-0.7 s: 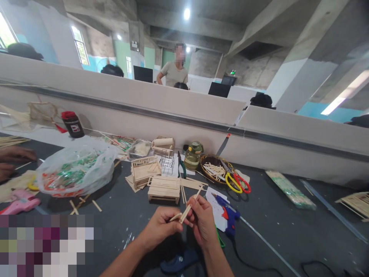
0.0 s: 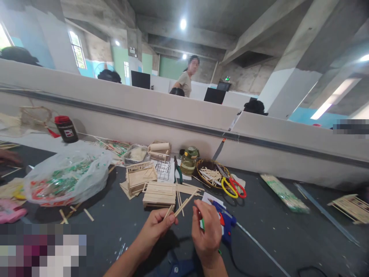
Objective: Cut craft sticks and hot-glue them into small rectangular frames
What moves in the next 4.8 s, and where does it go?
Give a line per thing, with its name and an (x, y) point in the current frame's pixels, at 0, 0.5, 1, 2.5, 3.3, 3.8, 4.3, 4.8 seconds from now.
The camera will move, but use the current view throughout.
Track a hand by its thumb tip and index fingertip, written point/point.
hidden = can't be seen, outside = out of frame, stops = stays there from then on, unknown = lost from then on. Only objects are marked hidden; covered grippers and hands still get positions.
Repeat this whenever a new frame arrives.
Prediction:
wooden craft sticks: (180, 209) (174, 214) (181, 214) (182, 213) (179, 215) (179, 218) (177, 224) (182, 219)
left hand: (176, 215)/(177, 226) (176, 216)/(178, 231) (180, 222)/(186, 231) (179, 221)/(182, 224) (176, 219)/(181, 220) (180, 224)/(181, 236) (176, 218)/(183, 232) (164, 201)/(179, 219)
right hand: (195, 214)/(197, 203) (199, 210)/(194, 205) (182, 210)/(181, 205) (186, 209)/(184, 208) (178, 212)/(175, 213) (179, 218)/(176, 213) (182, 213)/(181, 215) (187, 209)/(186, 211)

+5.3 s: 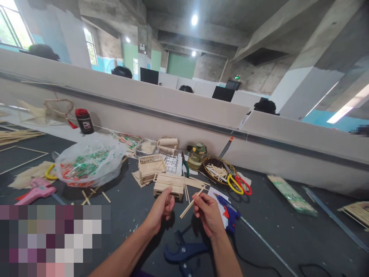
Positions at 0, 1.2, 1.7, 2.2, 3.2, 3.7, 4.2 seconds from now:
wooden craft sticks: (191, 205) (184, 203) (183, 199) (179, 195) (185, 210) stops
dark blue cutting pliers: (184, 252) (184, 252) (184, 249) (204, 209) (196, 218) stops
left hand: (172, 188)/(170, 208) (187, 204)/(185, 214) (185, 200)/(184, 209) (180, 195)/(180, 206) (189, 208)/(180, 222) stops
right hand: (195, 197)/(193, 199) (196, 210)/(193, 203) (203, 260)/(195, 241) (212, 227)/(209, 206) (208, 234)/(200, 210) (207, 235)/(199, 211) (205, 233)/(197, 213)

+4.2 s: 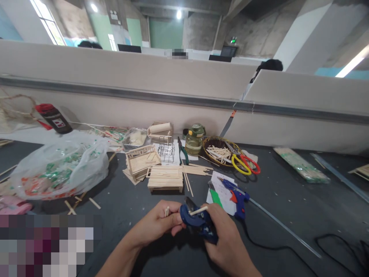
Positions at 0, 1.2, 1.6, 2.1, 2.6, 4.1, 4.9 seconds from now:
wooden craft sticks: (182, 216) (178, 213) (175, 214) (191, 208) (190, 209) (189, 211) (187, 212)
dark blue cutting pliers: (198, 219) (195, 217) (198, 212) (220, 199) (204, 203) (209, 201) (201, 210)
left hand: (187, 216)/(179, 231) (183, 214)/(182, 226) (183, 205)/(182, 217) (194, 210)/(197, 221) (194, 212)/(196, 219) (196, 218)/(196, 217) (194, 220)/(195, 220)
right hand: (211, 233)/(200, 212) (203, 232)/(194, 215) (205, 227)/(199, 205) (200, 207)/(204, 201) (197, 208)/(197, 202) (196, 208)/(199, 202) (193, 212)/(194, 208)

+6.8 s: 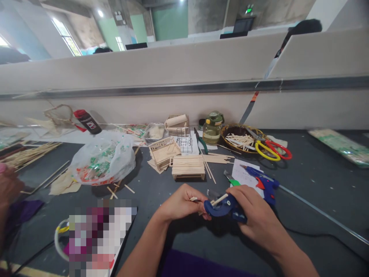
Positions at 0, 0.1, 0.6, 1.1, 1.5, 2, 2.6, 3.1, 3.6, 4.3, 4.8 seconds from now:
wooden craft sticks: (209, 205) (209, 206) (207, 209) (206, 212) (205, 213) (205, 212) (202, 213) (197, 209) (197, 201) stops
dark blue cutting pliers: (223, 208) (223, 208) (221, 211) (219, 213) (219, 212) (220, 209) (220, 209) (217, 206) (216, 202) (216, 204) (216, 205)
left hand: (214, 210)/(213, 218) (214, 210)/(213, 218) (213, 214)/(211, 222) (211, 219)/(208, 226) (210, 218)/(207, 224) (211, 215)/(208, 219) (208, 216)/(207, 219) (204, 203)/(205, 209) (204, 197)/(204, 204) (204, 198)/(204, 205) (204, 200)/(205, 206)
right hand: (243, 213)/(226, 196) (243, 214)/(226, 196) (239, 217)/(223, 199) (237, 219)/(222, 204) (234, 217)/(221, 205) (234, 217)/(222, 207) (233, 221)/(219, 205) (216, 215)/(213, 213) (214, 212)/(212, 212) (213, 214)/(211, 213) (214, 215)/(215, 215)

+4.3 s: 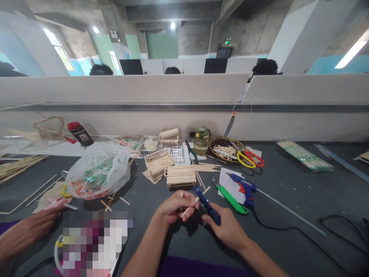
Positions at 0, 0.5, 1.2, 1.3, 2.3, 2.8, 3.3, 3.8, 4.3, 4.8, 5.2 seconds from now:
wooden craft sticks: (191, 205) (190, 206) (186, 205) (186, 203) (187, 192) (167, 180) (176, 186) (177, 190) (176, 189) (178, 186) (180, 189)
dark blue cutting pliers: (206, 205) (206, 205) (201, 202) (201, 201) (201, 198) (201, 202) (196, 207) stops
left hand: (197, 201)/(197, 208) (197, 204)/(198, 210) (194, 197)/(195, 207) (194, 196)/(194, 206) (195, 191)/(194, 202) (174, 174)/(178, 179) (178, 178)/(177, 194) (174, 175)/(181, 194) (180, 178)/(179, 194) (185, 180)/(187, 184) (188, 184)/(190, 188)
right hand: (205, 216)/(203, 216) (206, 216)/(206, 218) (198, 214)/(202, 220) (198, 213)/(201, 220) (200, 207)/(199, 209) (201, 208)/(205, 202) (202, 169)/(199, 166) (193, 163)/(192, 165) (202, 161)/(201, 163) (230, 146)/(229, 147) (196, 181)/(192, 181)

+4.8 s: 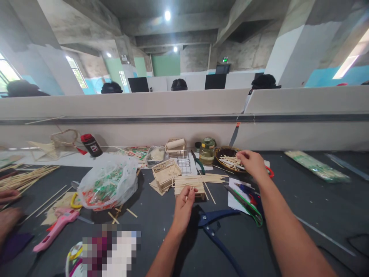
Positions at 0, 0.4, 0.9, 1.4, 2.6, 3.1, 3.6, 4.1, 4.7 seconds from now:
wooden craft sticks: (188, 196) (191, 199) (191, 195) (197, 194) (188, 192) (191, 192) (186, 191) stops
green utility knife: (248, 206) (248, 206) (248, 206) (241, 194) (210, 192) (235, 181) (209, 191) (214, 186) (209, 190)
left hand: (196, 190)/(197, 195) (199, 195)/(201, 199) (197, 193)/(199, 191) (203, 186)/(204, 190) (196, 188)/(195, 188) (199, 190)/(200, 190) (195, 188)/(196, 187) stops
right hand: (238, 155)/(236, 156) (207, 191)/(203, 191) (233, 176)/(232, 181) (240, 194)/(237, 196) (209, 200)/(202, 188) (229, 184)/(227, 177) (209, 200)/(202, 191) (216, 192)/(211, 184) (208, 200)/(202, 191)

